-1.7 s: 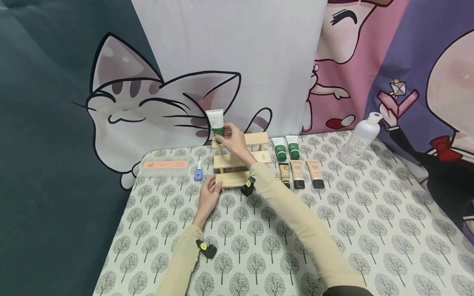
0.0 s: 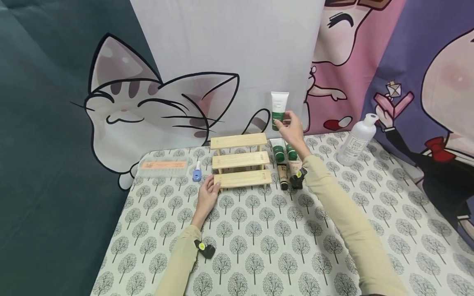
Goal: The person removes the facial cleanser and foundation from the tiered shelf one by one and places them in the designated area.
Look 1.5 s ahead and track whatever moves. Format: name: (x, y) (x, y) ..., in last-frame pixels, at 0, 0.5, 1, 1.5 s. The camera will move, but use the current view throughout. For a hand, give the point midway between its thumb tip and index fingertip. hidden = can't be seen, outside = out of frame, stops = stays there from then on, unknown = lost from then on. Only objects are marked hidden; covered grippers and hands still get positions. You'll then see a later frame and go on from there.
white and green facial cleanser tube: (278, 109) (296, 118) (305, 127) (305, 136)
right hand: (279, 117) (297, 125) (306, 135) (308, 144)

